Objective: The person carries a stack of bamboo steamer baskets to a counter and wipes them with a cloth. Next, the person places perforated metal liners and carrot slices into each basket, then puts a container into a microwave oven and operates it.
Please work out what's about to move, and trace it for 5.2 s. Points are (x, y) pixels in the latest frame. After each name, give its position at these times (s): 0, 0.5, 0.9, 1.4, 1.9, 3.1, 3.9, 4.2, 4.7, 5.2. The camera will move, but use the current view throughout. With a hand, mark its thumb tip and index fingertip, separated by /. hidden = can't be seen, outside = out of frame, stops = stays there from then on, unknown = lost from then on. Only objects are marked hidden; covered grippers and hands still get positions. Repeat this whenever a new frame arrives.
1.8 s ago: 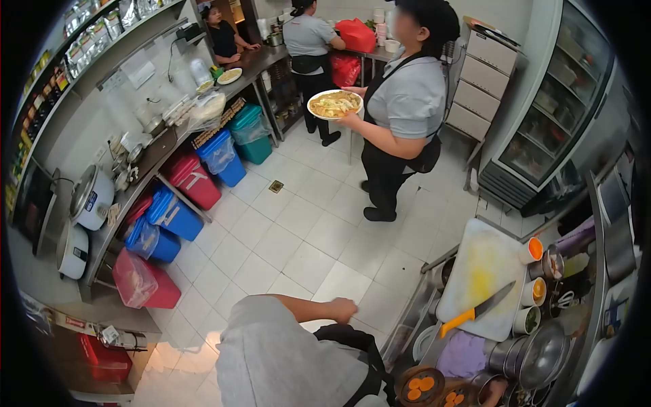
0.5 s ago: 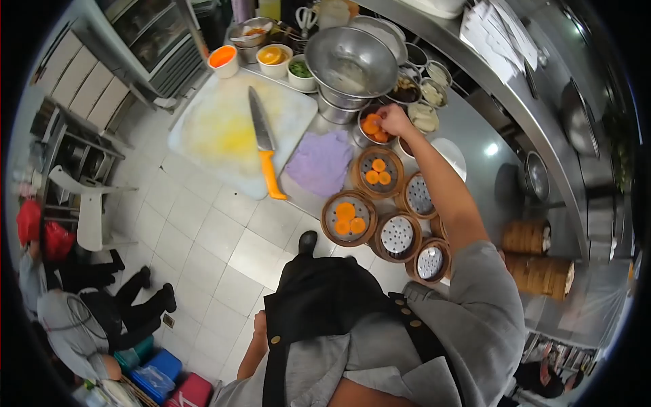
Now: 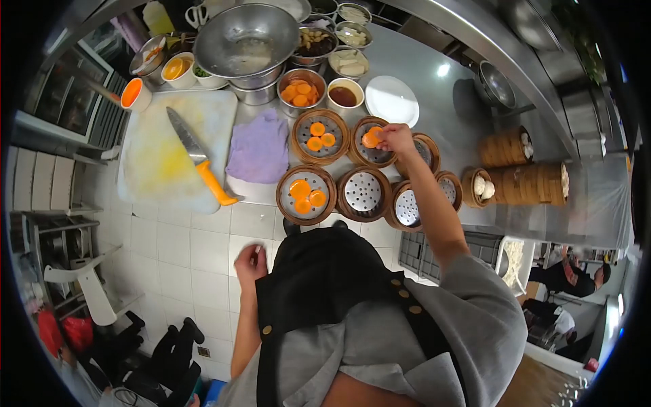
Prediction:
round carrot slice: hidden hidden hidden hidden hidden (310, 85) (420, 149) stops
left hand: (261, 246)/(259, 245) (375, 138)/(376, 138) (370, 141)/(368, 142) (371, 150)/(375, 133) (263, 133)/(263, 125) (298, 95)/(293, 93) (308, 92)/(308, 89) (298, 75)/(301, 73) (305, 81)/(302, 80) (388, 107)/(386, 104)
right hand: (376, 130)/(378, 132) (383, 142)/(383, 140) (390, 131)/(390, 128) (387, 139)/(387, 136) (367, 121)/(364, 111) (313, 81)/(316, 81) (428, 149)/(428, 147) (430, 162)/(430, 161) (437, 163)/(440, 157) (441, 169)/(445, 162)

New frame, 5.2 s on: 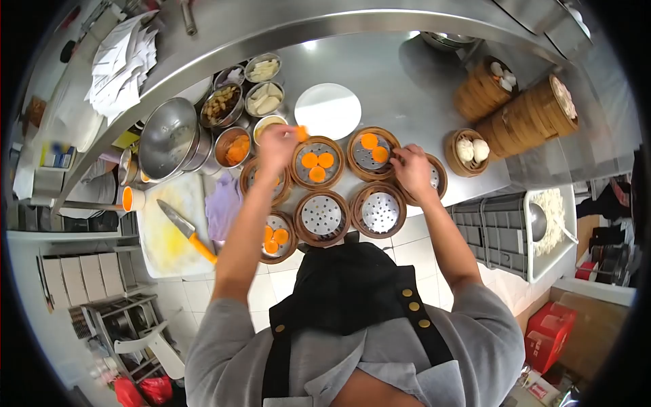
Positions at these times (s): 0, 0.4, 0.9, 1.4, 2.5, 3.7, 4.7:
white paper cup of orange sauce: (132, 199) (132, 199) (132, 199) (133, 199) (323, 381) outside hidden
round carrot slice: (301, 133) (367, 156) (359, 156) (359, 156) hidden hidden hidden
left hand: (296, 130)/(295, 128) (364, 154)/(358, 144) (273, 175)/(255, 164) (131, 204)/(135, 204) (308, 381)/(307, 383) outside unknown
right hand: (394, 159)/(396, 149) (383, 158)/(386, 149) (377, 155)/(375, 133) (219, 232)/(210, 224) (329, 400)/(330, 399) outside unknown

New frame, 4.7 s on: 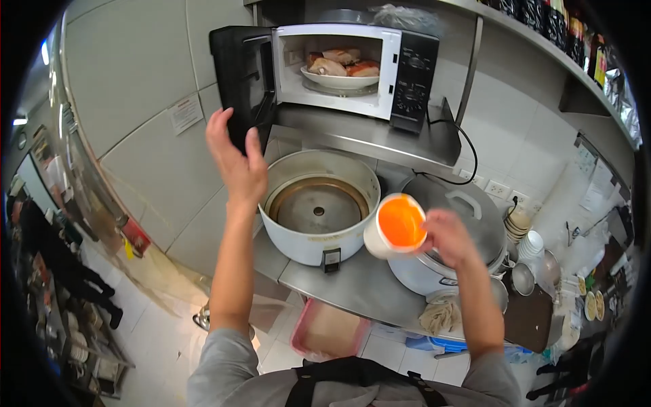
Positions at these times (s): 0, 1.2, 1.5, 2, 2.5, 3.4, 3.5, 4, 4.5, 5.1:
white paper cup of orange sauce: (397, 226) (335, 61) (337, 57) (344, 60) (337, 59) (338, 60) (338, 60) (338, 60) hidden hidden
black microwave door: (244, 86) (201, 92) (201, 92) (201, 92) (201, 92) (201, 92) (196, 87) (229, 82) (331, 68) (340, 68)
left hand: (253, 128)/(229, 109) (319, 54)/(303, 47) (340, 53)/(315, 42) (341, 62)/(319, 46) (323, 79)/(319, 68) (188, 118)/(175, 106) (178, 113)/(161, 104) (238, 123)/(212, 91) (399, 100)/(394, 85) (493, 298)/(495, 292)
right hand: (422, 220)/(419, 226) (345, 48)/(345, 51) (344, 54)/(347, 58) (341, 62)/(358, 60) (321, 65)/(356, 56) (328, 74)/(371, 54) (328, 78)/(371, 56) (316, 208)/(333, 171) (384, 359)/(401, 346) outside

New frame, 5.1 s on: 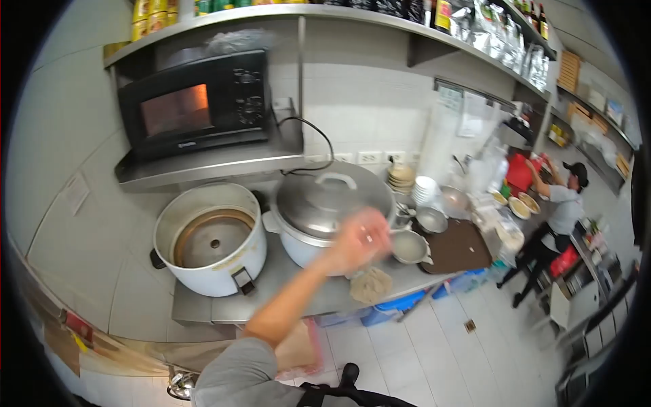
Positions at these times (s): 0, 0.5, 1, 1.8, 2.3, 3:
left hand: (382, 242)/(383, 237) (375, 400)/(378, 393) outside outside unknown
right hand: (397, 397)/(409, 390) outside unknown

